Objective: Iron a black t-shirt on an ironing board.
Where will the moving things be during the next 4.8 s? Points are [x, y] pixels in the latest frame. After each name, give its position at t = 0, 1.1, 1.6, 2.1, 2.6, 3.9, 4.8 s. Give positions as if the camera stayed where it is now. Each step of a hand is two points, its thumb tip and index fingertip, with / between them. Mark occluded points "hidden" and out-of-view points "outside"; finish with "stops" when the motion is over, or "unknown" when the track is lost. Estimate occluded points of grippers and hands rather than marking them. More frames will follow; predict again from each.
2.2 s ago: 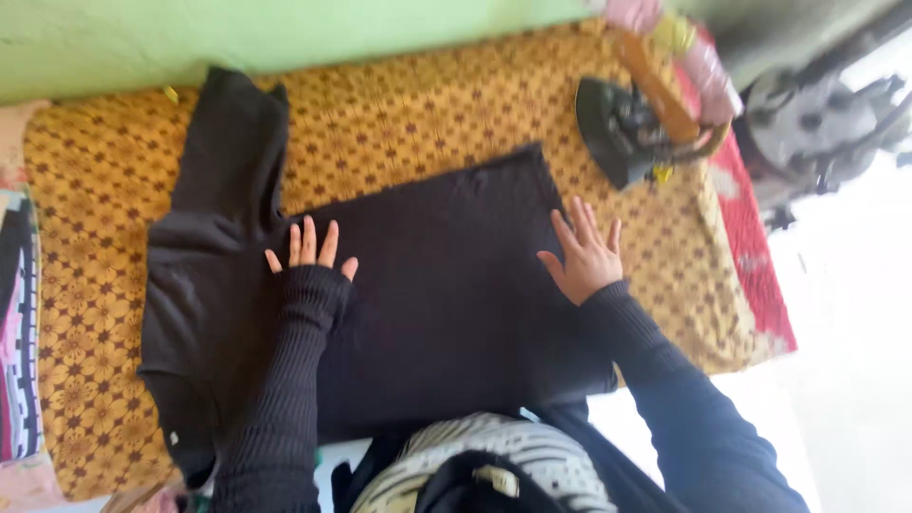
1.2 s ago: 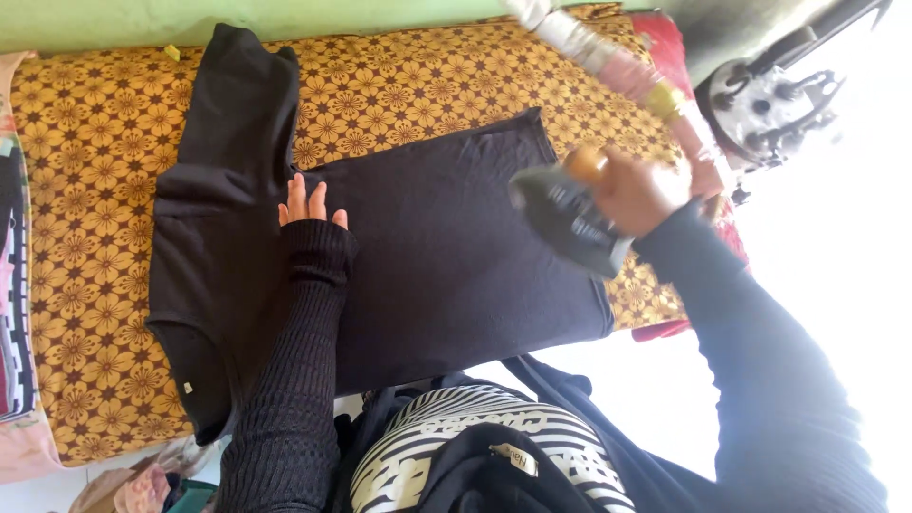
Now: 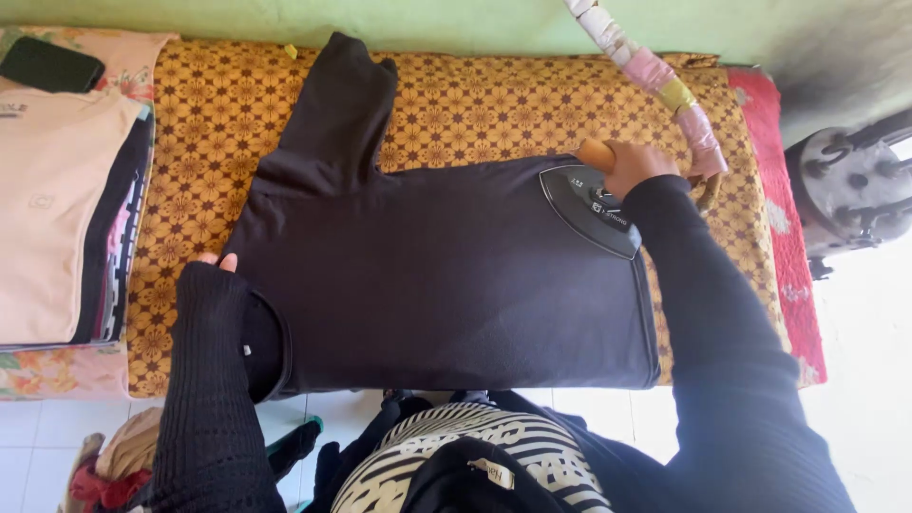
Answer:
steam iron with wooden handle: [606, 200] [322, 226] [285, 230] [246, 244] [338, 312] [500, 342] [450, 185]
left hand: [232, 257]/[211, 261] [246, 283]/[236, 273] [241, 279]/[238, 281] [245, 278]/[242, 284] [244, 276]/[238, 281] [253, 261]/[246, 273] [244, 231]/[240, 239]
right hand: [608, 174]/[607, 163] [315, 200]/[308, 188] [272, 194]/[269, 186] [236, 210]/[235, 200] [339, 291]/[333, 273] [495, 329]/[490, 313] [445, 165]/[440, 157]

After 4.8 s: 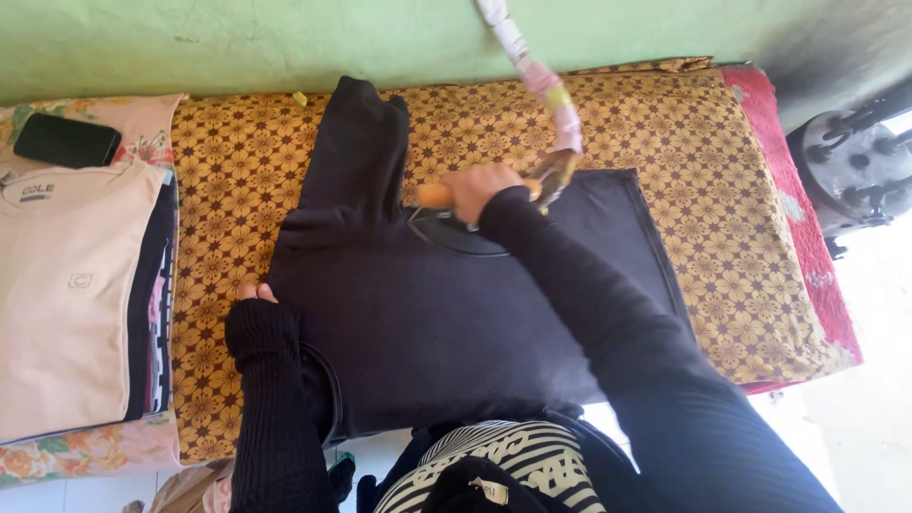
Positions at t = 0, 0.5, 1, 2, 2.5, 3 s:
steam iron with wooden handle: [470, 217] [557, 208] [606, 216] [629, 281] [702, 184] [693, 145]
left hand: [263, 284]/[259, 293] [272, 289]/[267, 296] [276, 287]/[272, 295] [283, 275]/[276, 280] [267, 274]/[256, 284] [258, 269]/[243, 280]
right hand: [462, 196]/[455, 188] [550, 177]/[546, 173] [602, 204]/[595, 193] [646, 267]/[648, 259] [733, 148]/[734, 141] [691, 109]/[719, 75]

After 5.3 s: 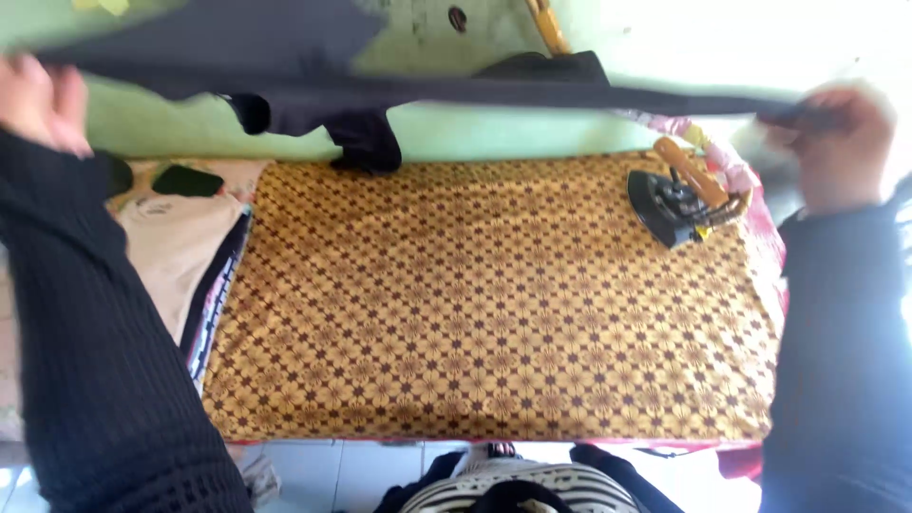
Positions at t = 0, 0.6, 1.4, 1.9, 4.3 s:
black t-shirt: [370, 86] [456, 298] [447, 302] [423, 270] [421, 74]
right hand: [800, 135]/[810, 111] [688, 423]/[680, 411] [663, 406]/[653, 395] [610, 286]/[608, 264] [755, 68]/[775, 36]

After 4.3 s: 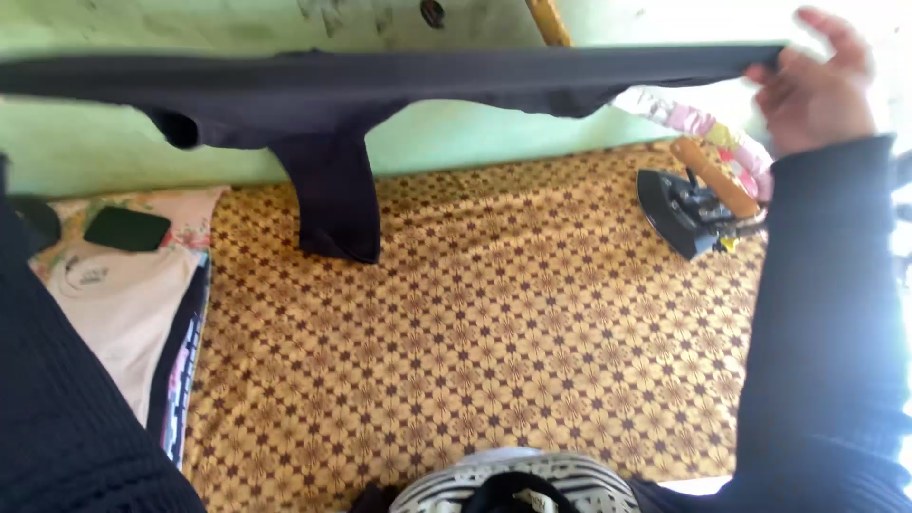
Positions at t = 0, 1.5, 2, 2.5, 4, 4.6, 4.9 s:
black t-shirt: [385, 86] [431, 307] [426, 310] [420, 309] [412, 298] stops
steam iron with wooden handle: [694, 204] [694, 204] [694, 204] [694, 204] [560, 345] [446, 350] [351, 384]
right hand: [785, 63]/[810, 23] [662, 368]/[659, 350] [611, 326]/[608, 310] [603, 318]/[604, 301] [562, 329]/[555, 314] [441, 337]/[431, 321] [342, 373]/[329, 358]

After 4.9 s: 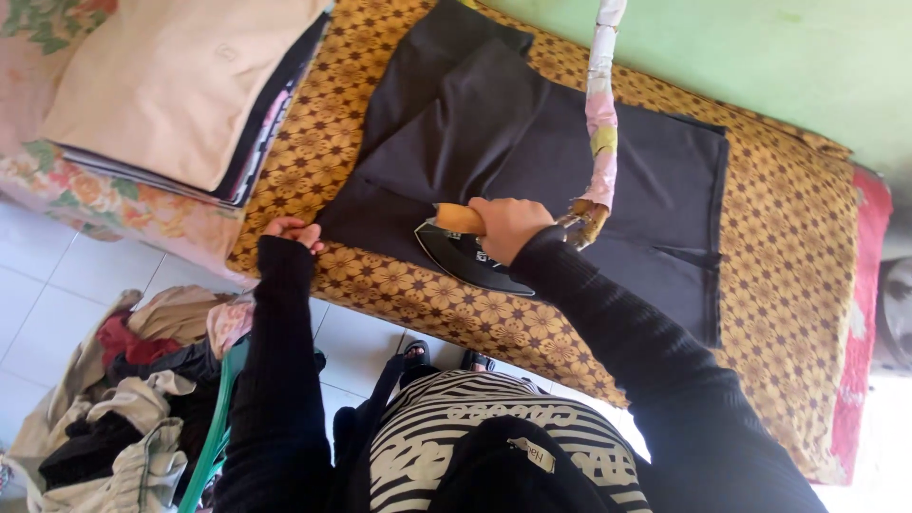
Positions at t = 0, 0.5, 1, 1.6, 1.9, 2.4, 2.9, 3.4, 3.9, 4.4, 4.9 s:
black t-shirt: [534, 174] [534, 174] [534, 174] [534, 174] [534, 174] [534, 174] [534, 174] [534, 174] [534, 174] [539, 210] [535, 194]
steam iron with wooden handle: [482, 247] [378, 225] [390, 259] [398, 240] [521, 264] [728, 329] [805, 290] [816, 280] stops
left hand: [315, 226]/[301, 224] [316, 232]/[299, 231] [246, 281]/[258, 279] [302, 244]/[294, 231] [373, 219]/[361, 183] [379, 225]/[369, 192] [374, 233]/[363, 197] [372, 229]/[352, 192] [379, 227]/[355, 186] [377, 228]/[350, 185] [366, 224]/[347, 184]
right hand: [485, 232]/[474, 210] [371, 190]/[366, 180] [387, 244]/[378, 234] [398, 218]/[386, 212] [526, 247]/[521, 237] [758, 313]/[762, 311] [837, 270]/[845, 266] [741, 278]/[785, 250] [608, 181]/[604, 180] [540, 104]/[537, 93] [603, 241]/[613, 235]

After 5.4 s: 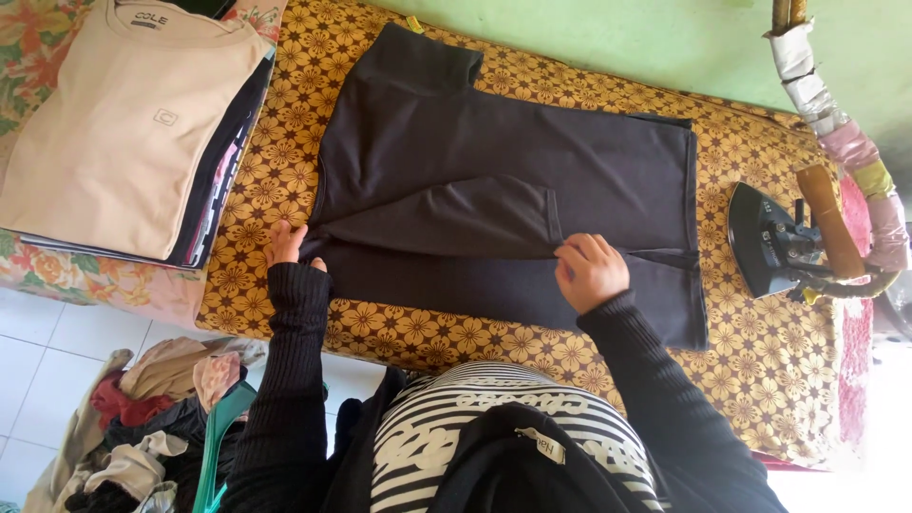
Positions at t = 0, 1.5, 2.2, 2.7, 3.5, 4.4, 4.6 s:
black t-shirt: [506, 214] [516, 215] [516, 215] [518, 211] [488, 242] [464, 212] [467, 205]
left hand: [313, 257]/[303, 224] [434, 247]/[424, 206] [348, 111]/[318, 97] [363, 79]/[344, 84] [295, 191]/[296, 184] [301, 115]/[286, 130] [279, 123]/[272, 136]
right hand: [563, 262]/[560, 257] [563, 260]/[584, 225] [665, 151]/[675, 123] [687, 140]/[684, 107] [692, 284]/[696, 267] [436, 105]/[443, 111] [414, 257]/[410, 243]

